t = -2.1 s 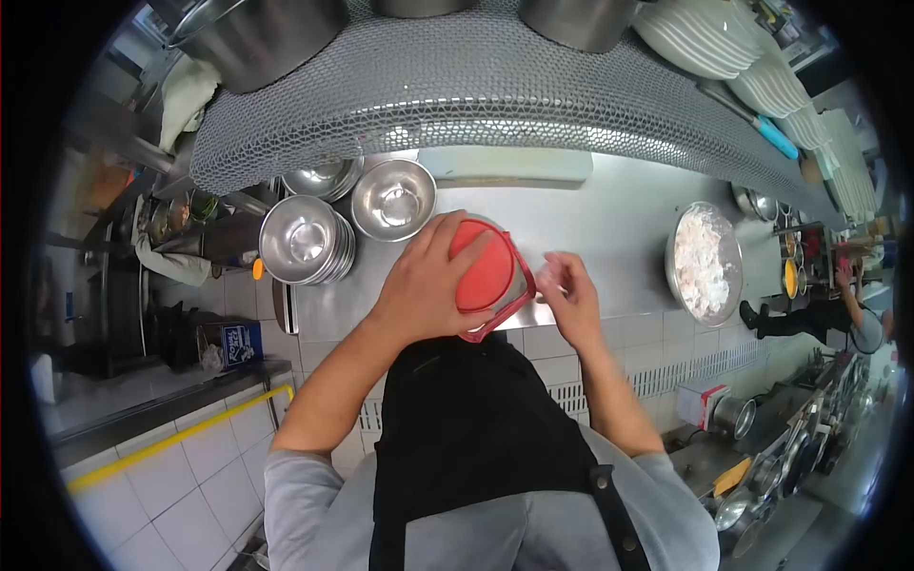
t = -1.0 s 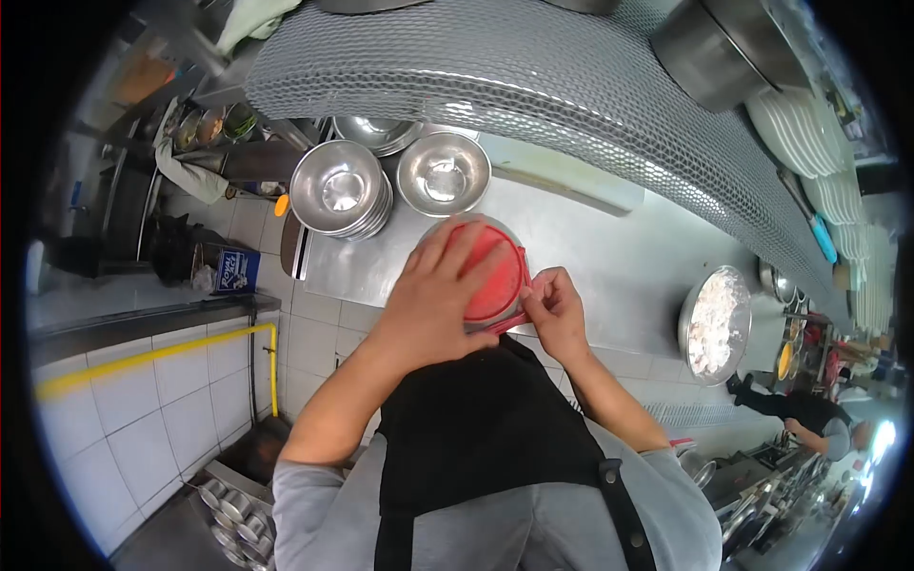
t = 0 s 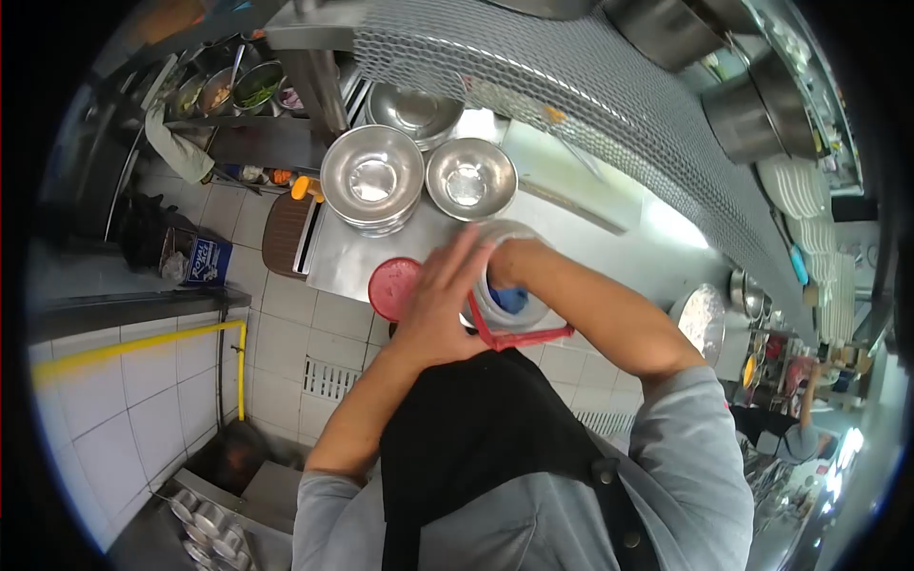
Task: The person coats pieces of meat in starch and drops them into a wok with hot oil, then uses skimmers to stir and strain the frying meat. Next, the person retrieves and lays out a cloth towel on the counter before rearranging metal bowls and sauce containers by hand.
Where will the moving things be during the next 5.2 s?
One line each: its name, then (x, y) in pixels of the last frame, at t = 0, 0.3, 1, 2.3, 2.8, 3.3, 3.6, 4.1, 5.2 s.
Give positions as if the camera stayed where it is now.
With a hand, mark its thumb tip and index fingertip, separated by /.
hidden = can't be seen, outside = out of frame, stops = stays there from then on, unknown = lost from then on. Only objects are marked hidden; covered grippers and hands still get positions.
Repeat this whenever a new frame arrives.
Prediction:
red round lid: (398, 288) (398, 288) (398, 288) (540, 294) (552, 274) (561, 257) (562, 253) (547, 272) (441, 306)
plastic jar with red handle: (511, 283) (519, 280) (544, 273) (601, 322) (608, 308) (613, 298) (611, 292) (564, 307) (448, 310)
dark blue cloth: (508, 297) (509, 289) (683, 294) (543, 317) stops
light blue cloth: (586, 261) (608, 263) (647, 268) (647, 294) stops
long light blue towel: hidden hidden (530, 272) (781, 266) (792, 312) (796, 342) (641, 313) (600, 344) (600, 344)
left hand: (499, 332)/(482, 244) (506, 322)/(498, 233) (518, 320)/(510, 231) (564, 339)/(559, 259) unknown
right hand: (504, 290)/(496, 279) (537, 293)/(514, 273) (696, 309)/(705, 285) (859, 327)/(875, 309) unknown

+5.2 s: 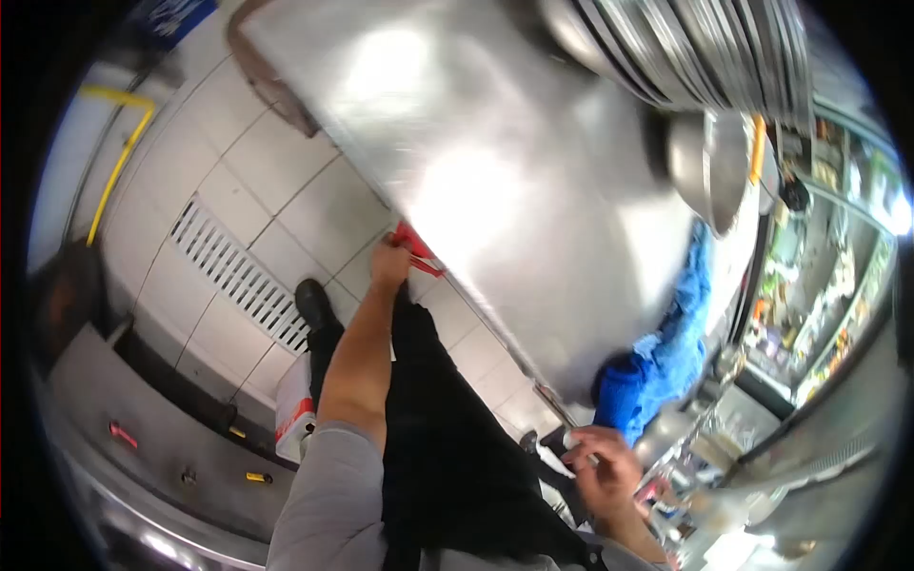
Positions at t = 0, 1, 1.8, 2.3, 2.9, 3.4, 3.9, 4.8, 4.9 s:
long light blue towel: (667, 364) (734, 377) hidden hidden outside outside outside outside outside
left hand: (408, 245)/(402, 244) (415, 220)/(410, 220) (830, 504)/(848, 470) unknown
right hand: (576, 457)/(580, 441) (794, 406)/(788, 379) unknown

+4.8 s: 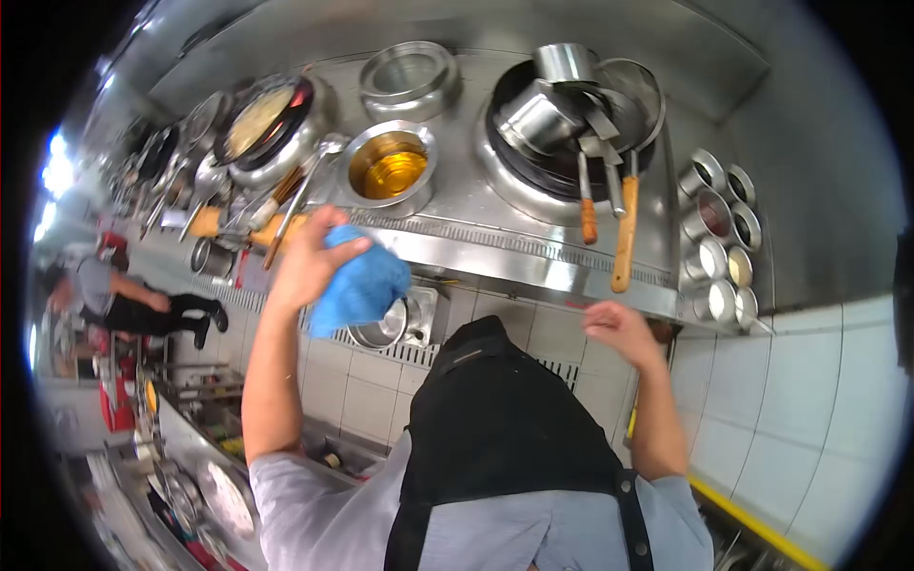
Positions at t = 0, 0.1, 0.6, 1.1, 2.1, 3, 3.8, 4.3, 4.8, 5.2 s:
long light blue towel: (357, 283) (375, 259) (436, 296) (480, 340) (540, 335) (499, 353) (532, 335) (568, 287) (567, 283) (568, 278)
left hand: (361, 242)/(342, 230) (389, 232)/(373, 213) (426, 330)/(398, 257) (467, 316)/(469, 297) (342, 351)/(337, 341) (335, 302)/(335, 303) (395, 284)/(401, 280) (425, 229)/(426, 227) (426, 220)/(422, 221) (427, 216)/(417, 207)
right hand: (588, 333)/(588, 317) (533, 331)/(527, 298) (462, 286)/(462, 279) (530, 312)/(533, 286) (854, 223)/(830, 190) (664, 377)/(664, 371) (682, 355)/(685, 351) (678, 289)/(679, 288) (680, 288)/(684, 282) (688, 276)/(694, 275)

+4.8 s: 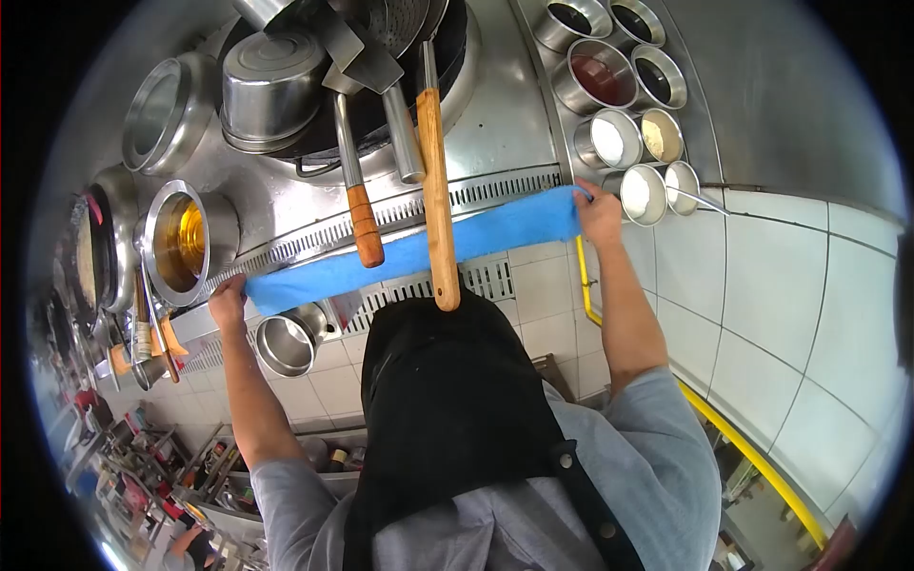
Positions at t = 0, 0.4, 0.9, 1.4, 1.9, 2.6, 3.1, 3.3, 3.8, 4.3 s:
long light blue towel: (414, 253) (413, 240) (415, 239) (412, 240) (413, 242) (416, 267) (412, 243) (412, 243) (406, 246) (353, 264)
flat steel bracket: (357, 54) (357, 54) (357, 54) (357, 54) (357, 54) (357, 54) (357, 54) (357, 54) (357, 54) (318, 35)
left hand: (239, 275)/(238, 273) (238, 270)/(228, 260) (259, 282)/(250, 279) (257, 304)/(251, 298) (257, 284)/(249, 285) (243, 316)/(241, 307) (247, 275)/(243, 273) (251, 280)/(243, 274) (299, 289)/(267, 276) (309, 333)/(280, 315)
right hand: (575, 194)/(580, 181) (584, 174)/(593, 166) (573, 197)/(585, 176) (576, 229)/(584, 213) (571, 198)/(579, 195) (588, 206)/(590, 185) (575, 179)/(582, 165) (569, 180)/(576, 165) (546, 209)/(556, 186) (335, 69)/(356, 63)

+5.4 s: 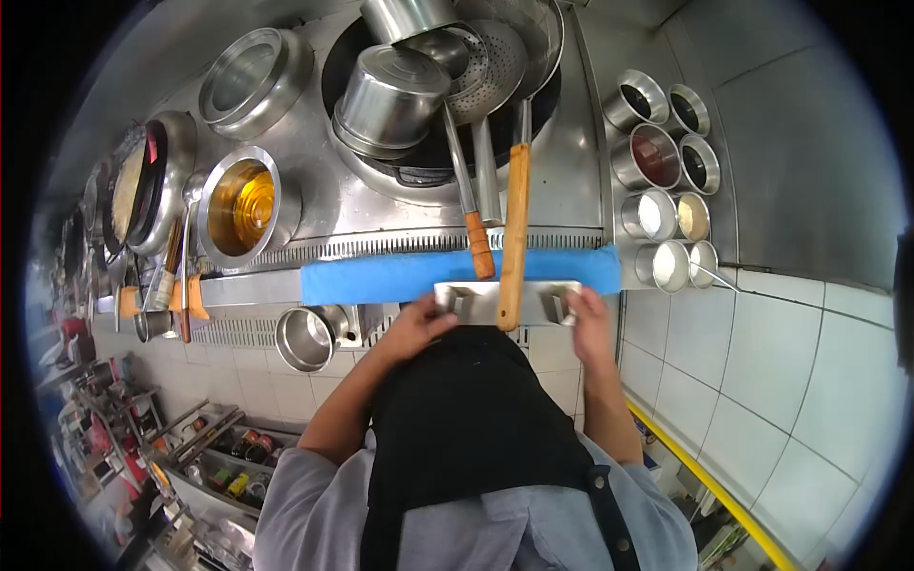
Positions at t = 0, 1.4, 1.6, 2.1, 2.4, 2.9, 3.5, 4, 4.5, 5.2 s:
flat steel bracket: (507, 303) (472, 278) stops
steel oil pot: (243, 206) (243, 206) (243, 206) (243, 206) (243, 206) (226, 221) stops
perforated steel skimmer: (486, 67) (486, 67) (486, 67) (486, 67) (486, 67) (486, 67) (492, 59) (604, 27) (643, 51) (389, 76)
small steel strainer stand: hidden hidden hidden hidden hidden hidden hidden (487, 54) (510, 22) (274, 204)
left hand: (448, 317)/(443, 296) (406, 288)/(402, 285) (409, 287)/(398, 285) (287, 255)/(296, 258) (246, 258)/(250, 256) (202, 268)/(204, 273) (257, 196)/(247, 181) (509, 79)/(488, 54) (471, 11)/(481, 8) (258, 220)/(250, 219)
right hand: (571, 294)/(566, 291) (529, 272)/(535, 276) (530, 274)/(536, 275) (549, 227)/(550, 223) (530, 182)/(543, 167) (490, 157)/(532, 122) (494, 154)/(519, 111) (607, 165)/(640, 118) (634, 194)/(671, 149) (411, 268)/(431, 194)

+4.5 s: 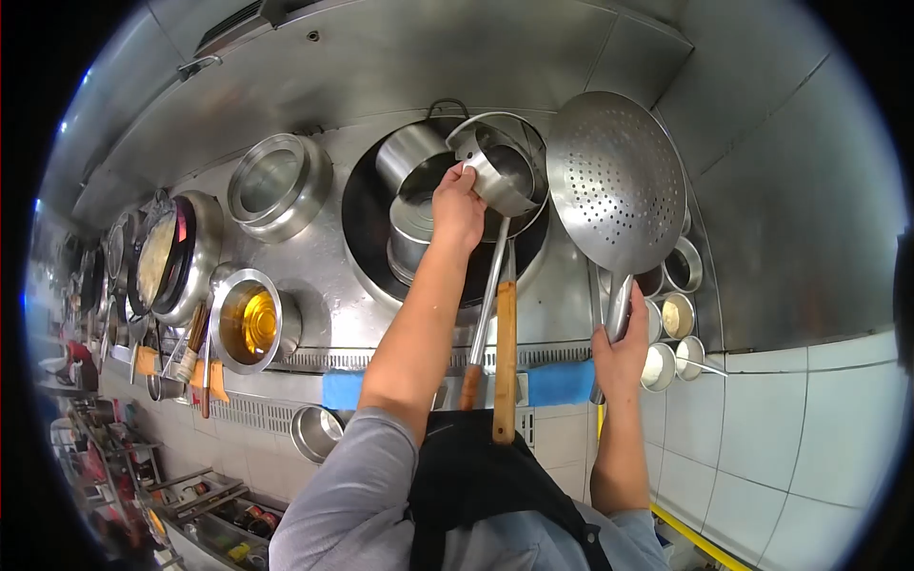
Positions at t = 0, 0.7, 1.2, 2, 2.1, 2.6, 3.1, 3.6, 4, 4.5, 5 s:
perforated steel skimmer: (615, 183) (397, 228) (330, 317) (329, 319) (324, 325) (317, 328) (317, 328) (317, 328) hidden hidden hidden
small steel strainer stand: (500, 171) (302, 322) hidden hidden hidden hidden hidden hidden hidden hidden hidden
mesh strainer with wooden handle: (503, 164) (503, 164) (503, 164) (482, 176) (479, 172) (524, 85) (169, 212) (103, 278) (104, 237) (107, 241) (99, 249)
left hand: (467, 163)/(476, 158) (288, 334)/(280, 331) (302, 363)/(307, 350) (347, 407)/(328, 390) (341, 414)/(317, 397) (343, 524)/(341, 524) (286, 550)/(288, 548) (190, 503)/(193, 500) (112, 409)/(117, 404) (95, 323)/(97, 320) (87, 333)/(89, 329)
right hand: (605, 326)/(636, 282) (422, 399)/(438, 341) (356, 402)/(365, 370) (485, 358)/(482, 341) (488, 360)/(485, 340) (510, 316)/(519, 308) (170, 421)/(171, 397) (116, 394)/(118, 381) (105, 354)/(107, 339) (97, 340)/(101, 332) (95, 335)/(98, 332)

